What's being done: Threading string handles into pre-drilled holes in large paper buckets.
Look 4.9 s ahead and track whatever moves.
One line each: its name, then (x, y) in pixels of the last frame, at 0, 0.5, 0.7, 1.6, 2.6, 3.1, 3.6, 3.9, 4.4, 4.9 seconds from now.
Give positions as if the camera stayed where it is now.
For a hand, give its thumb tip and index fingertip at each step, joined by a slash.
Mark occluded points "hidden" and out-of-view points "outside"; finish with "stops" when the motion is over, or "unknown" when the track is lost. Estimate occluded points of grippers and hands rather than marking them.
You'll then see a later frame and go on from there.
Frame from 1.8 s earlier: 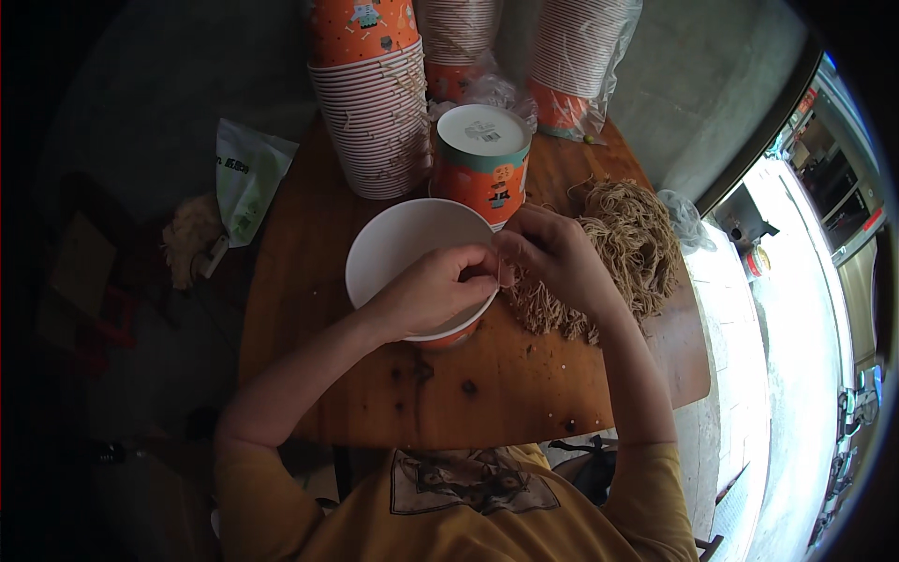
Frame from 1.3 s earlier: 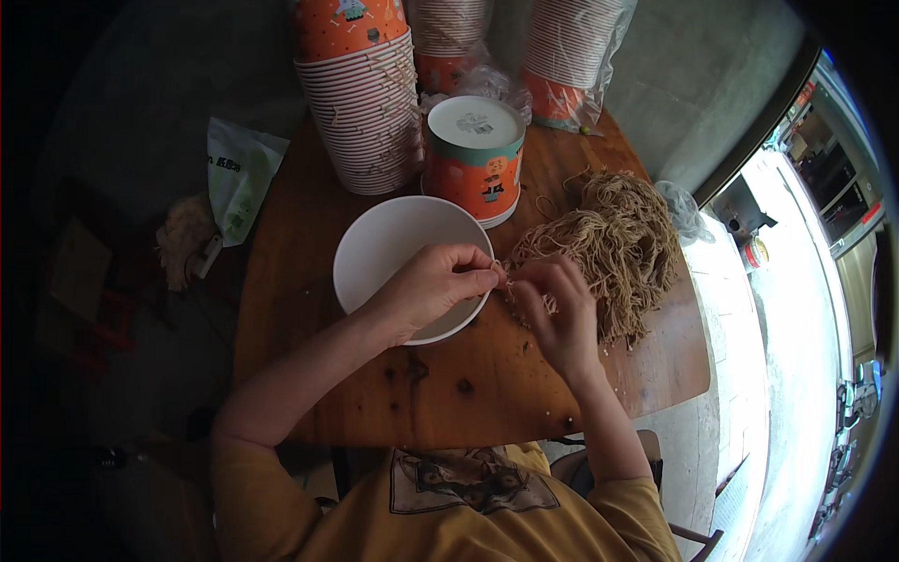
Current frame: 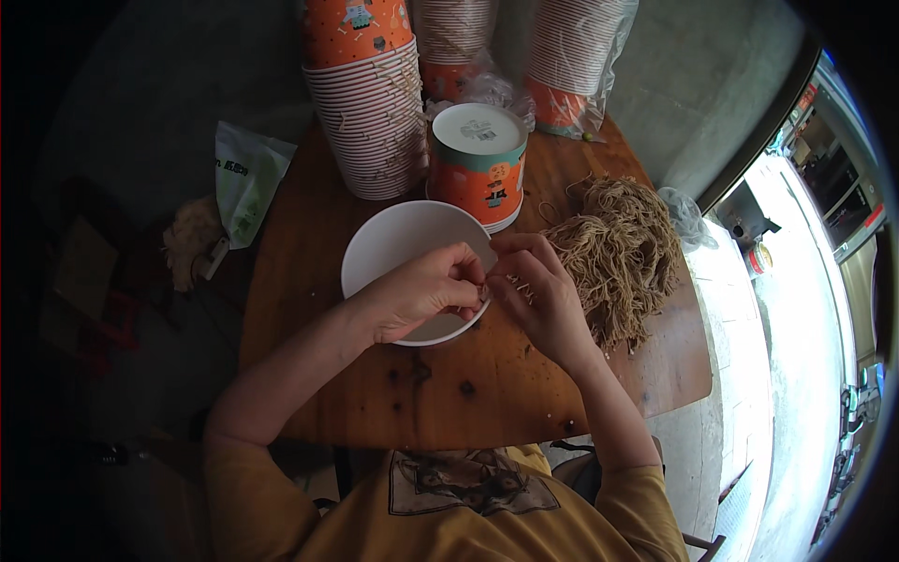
right hand: (496, 287)/(501, 274) (490, 296)/(500, 285) (489, 297)/(498, 288) (487, 298)/(498, 290) (494, 297)/(494, 272) (504, 282)/(500, 282) (496, 291)/(500, 287) (502, 287)/(500, 288) (502, 297)/(498, 288) (498, 302)/(503, 296)

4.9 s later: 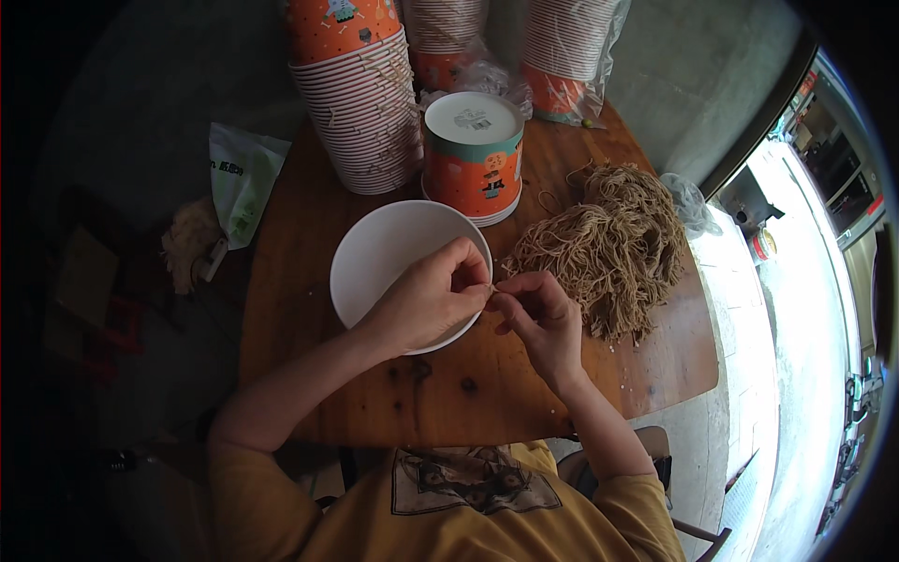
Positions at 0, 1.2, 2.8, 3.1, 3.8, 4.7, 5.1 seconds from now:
orange paper bucket with white interior: (410, 271) (408, 272) (381, 267) (363, 271) (358, 272) (354, 270) (358, 262)
piece of tan twine: (493, 289) (489, 289) (413, 261) (382, 268) (459, 246) (441, 244) (430, 281)
left hand: (487, 293)/(481, 285) (482, 279)/(483, 276) (302, 260)/(318, 261) (391, 311)/(395, 285) (338, 296)/(354, 256) (322, 283)/(335, 261) (340, 274)/(358, 255)
right hand: (498, 298)/(503, 291) (497, 307)/(500, 301) (615, 266)/(588, 254) (583, 224)/(549, 233) (424, 259)/(410, 268) (411, 261)/(402, 277) (394, 288)/(393, 285)

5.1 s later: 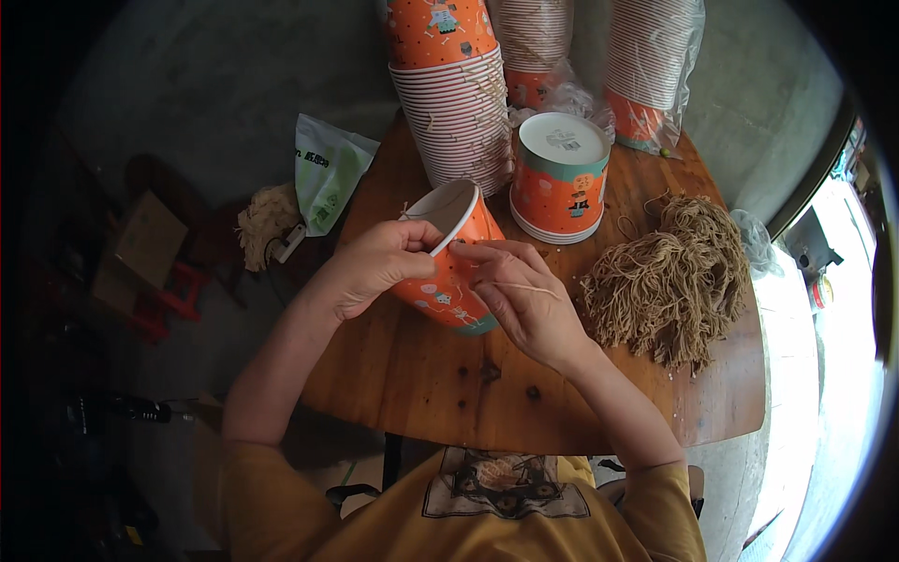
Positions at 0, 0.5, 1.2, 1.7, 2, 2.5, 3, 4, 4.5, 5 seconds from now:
orange paper bucket with white interior: (449, 260) (458, 261) (459, 261) (460, 260) (458, 259) (457, 258) (458, 260) (487, 270) (497, 271) (499, 268)
piece of tan twine: (517, 285) (528, 288) (557, 288) (512, 262) (491, 246) (493, 252) (498, 256) (536, 289) (555, 284) (562, 289)
left hand: (431, 268)/(449, 253) (451, 268)/(466, 254) (458, 271)/(471, 255) (469, 273)/(480, 254) (470, 271)/(484, 245) (472, 275)/(489, 247) (480, 281)/(497, 251) (526, 296)/(522, 293) (562, 289)/(561, 281) (563, 293)/(565, 290)
right hand: (483, 288)/(481, 285) (496, 285)/(491, 283) (525, 304)/(511, 306) (517, 291)/(524, 288) (506, 289)/(509, 287) (503, 290)/(504, 283) (510, 281)/(519, 285) (572, 324)/(580, 316) (568, 286)/(569, 278) (563, 280)/(566, 273)

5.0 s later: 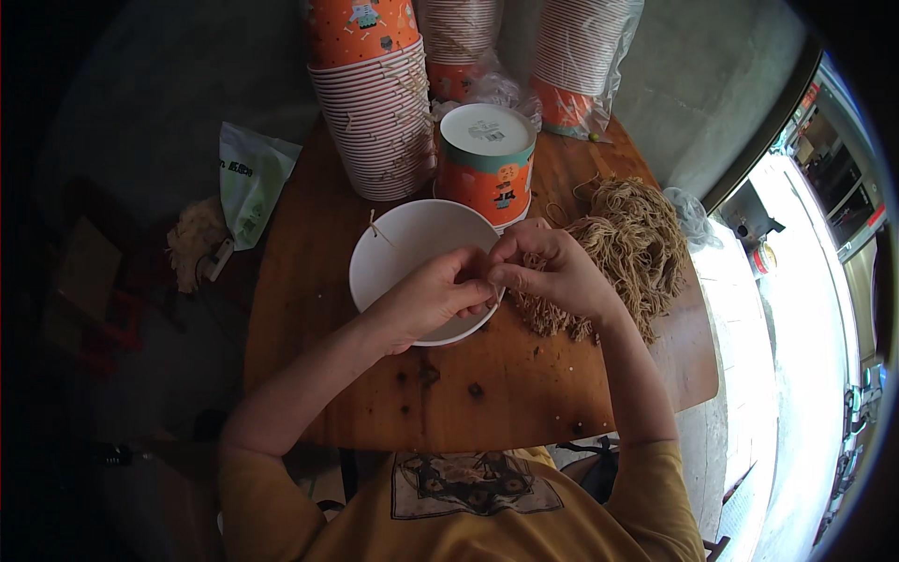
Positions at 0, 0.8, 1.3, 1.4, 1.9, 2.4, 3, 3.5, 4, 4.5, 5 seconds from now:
left hand: (495, 288)/(497, 284) (508, 287)/(512, 293) (512, 291)/(517, 300) (510, 288)/(516, 298) (508, 289)/(515, 290) (495, 298)/(503, 285) (496, 303)/(495, 276) (486, 298)/(483, 254) (481, 300)/(482, 260) (483, 302)/(486, 266) (468, 287)/(476, 267)
right hand: (493, 275)/(496, 268) (494, 262)/(503, 260) (508, 251)/(519, 244) (525, 258)/(537, 250) (499, 312)/(512, 307) (522, 310)/(517, 294) (519, 295)/(515, 277) (511, 302)/(514, 292) (517, 298)/(514, 291) (505, 307)/(510, 298) (500, 304)/(508, 297)

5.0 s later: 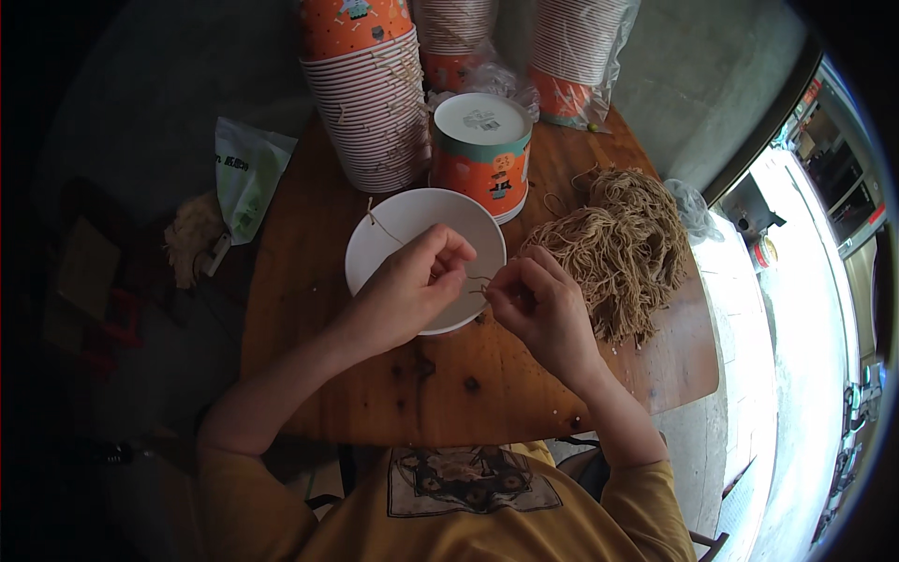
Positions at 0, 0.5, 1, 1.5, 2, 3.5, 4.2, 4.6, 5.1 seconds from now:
orange paper bucket with white interior: (424, 260) (423, 257) (424, 259) (423, 261) (424, 260) (436, 260) (439, 262) stops
piece of tan twine: (476, 281) (486, 289) (483, 283) (479, 289) (477, 287) (510, 277) (426, 244) stops
left hand: (462, 279)/(470, 259) (479, 288)/(478, 283) (469, 281)/(477, 271) (480, 292)/(485, 279) (477, 298)/(479, 284) (503, 286)/(509, 261) (499, 293)/(506, 283) (505, 293)/(522, 253) (509, 290)/(514, 253)
right hand: (494, 296)/(502, 289) (496, 296)/(503, 288) (499, 298)/(505, 290) (496, 297)/(504, 286) (496, 296)/(502, 284) (519, 291)/(527, 286) (517, 300)/(525, 293) stops

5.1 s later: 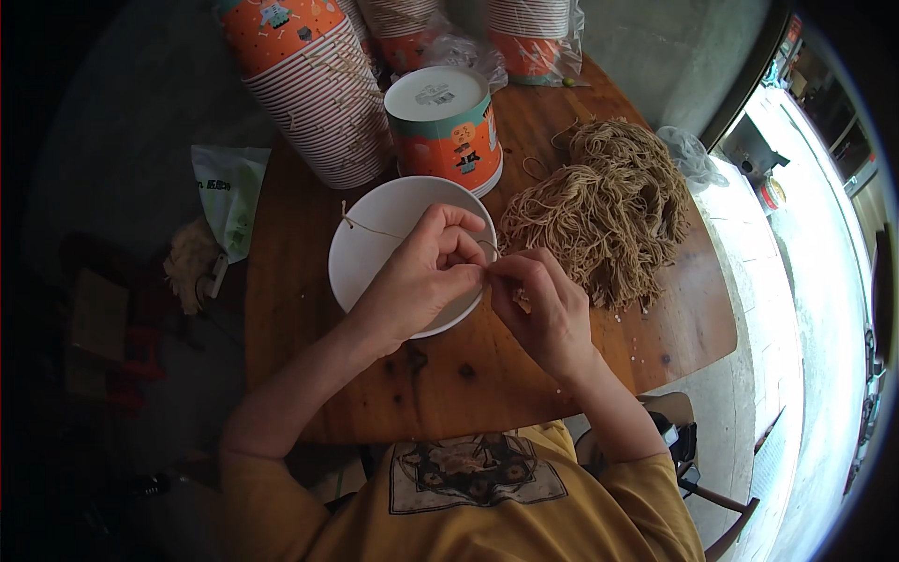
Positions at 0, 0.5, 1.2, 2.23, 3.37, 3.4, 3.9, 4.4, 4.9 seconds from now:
piece of tan twine: (395, 237) (392, 248) (392, 242) (420, 233) (405, 232) stops
left hand: (483, 271)/(484, 229) (485, 272)/(482, 234) (484, 269)/(479, 235) (482, 280)/(489, 247) stops
right hand: (497, 283)/(503, 268) (504, 281)/(504, 268) (502, 279)/(501, 264) (510, 262)/(504, 279) (497, 283)/(501, 270) (496, 283)/(502, 269) (507, 267)/(506, 270) (504, 272)/(506, 268) (504, 276)/(507, 266)

